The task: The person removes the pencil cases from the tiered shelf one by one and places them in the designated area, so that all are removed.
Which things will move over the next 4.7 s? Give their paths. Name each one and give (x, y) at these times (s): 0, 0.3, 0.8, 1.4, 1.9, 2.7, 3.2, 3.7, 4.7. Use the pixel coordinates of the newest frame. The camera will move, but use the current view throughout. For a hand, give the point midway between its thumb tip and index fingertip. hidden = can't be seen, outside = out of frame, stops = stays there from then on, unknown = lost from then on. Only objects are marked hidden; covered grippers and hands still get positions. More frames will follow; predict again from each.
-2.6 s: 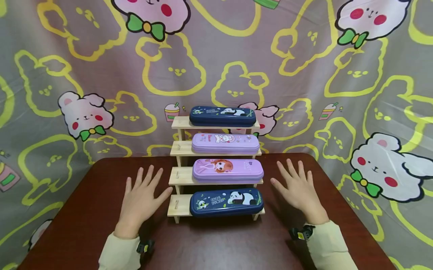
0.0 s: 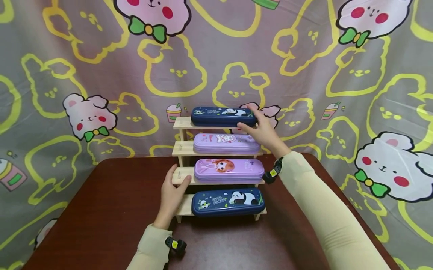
navy panda pencil case: (224, 116) (224, 117) (231, 119) (250, 124) (268, 129) (298, 148) (297, 158) (292, 161) (291, 165)
right hand: (242, 115) (243, 116) (251, 118) (272, 125) (292, 132) (323, 158) (319, 166) (313, 168) (309, 171)

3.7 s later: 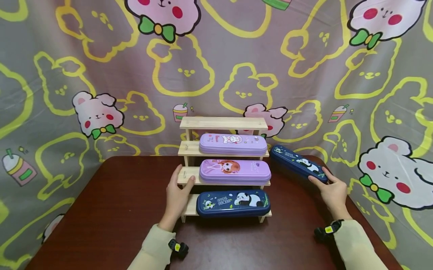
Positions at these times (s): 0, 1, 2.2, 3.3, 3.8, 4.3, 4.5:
navy panda pencil case: (298, 164) (297, 167) (299, 172) stops
right hand: (319, 171) (315, 173) (287, 162) (253, 144) (251, 143) (255, 145) (259, 146)

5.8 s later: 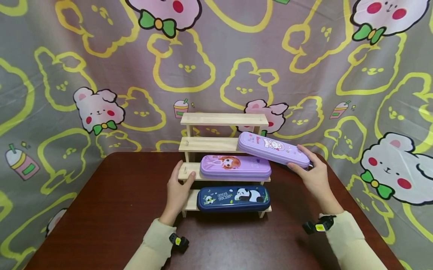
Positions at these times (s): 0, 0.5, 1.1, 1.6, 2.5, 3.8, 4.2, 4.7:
lilac bunny pencil case: (273, 150) (286, 154) (302, 159) (302, 166) (293, 177) stops
right hand: (295, 154) (307, 159) (325, 166) (322, 173) (309, 180) (297, 179) (284, 176) (271, 169)

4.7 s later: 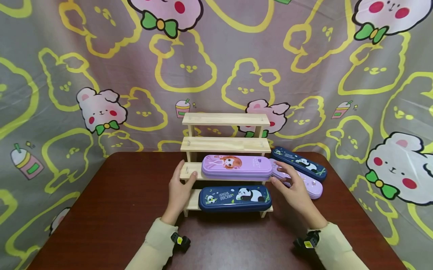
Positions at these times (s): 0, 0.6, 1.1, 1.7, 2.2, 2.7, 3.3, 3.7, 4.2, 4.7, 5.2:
purple cartoon girl pencil case: (237, 166) (237, 166) (237, 166) (237, 166) (238, 167) (244, 169) (258, 172) (267, 175) (283, 178) (297, 179) (307, 182)
right hand: (273, 169) (263, 168) (257, 168) (254, 167) (254, 169) (262, 171) (276, 175) (286, 179) (303, 182) (317, 185) (329, 189)

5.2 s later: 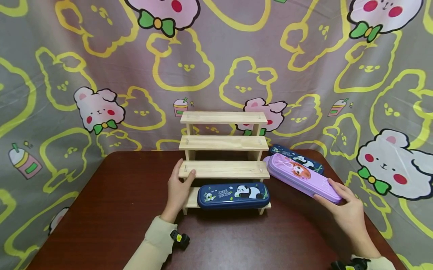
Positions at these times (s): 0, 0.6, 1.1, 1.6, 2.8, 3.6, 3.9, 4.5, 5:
purple cartoon girl pencil case: (304, 179) (300, 187) (296, 191) stops
right hand: (325, 185) (317, 192) (312, 196) (309, 200) (290, 192) (264, 193) (254, 195) (239, 197) (231, 196)

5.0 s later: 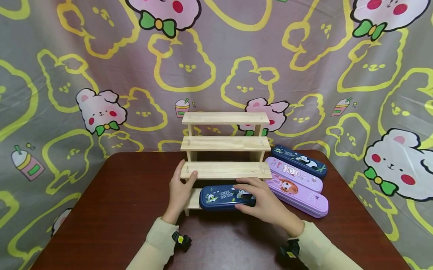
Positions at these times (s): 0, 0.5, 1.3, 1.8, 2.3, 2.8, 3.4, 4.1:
navy panda pencil case: (235, 197) (236, 197) (240, 201) (252, 205) (267, 208) (290, 209) (305, 212) (312, 215)
right hand: (233, 197) (229, 201) (234, 206) (245, 209) (262, 211) (286, 214) (302, 217) (309, 215)

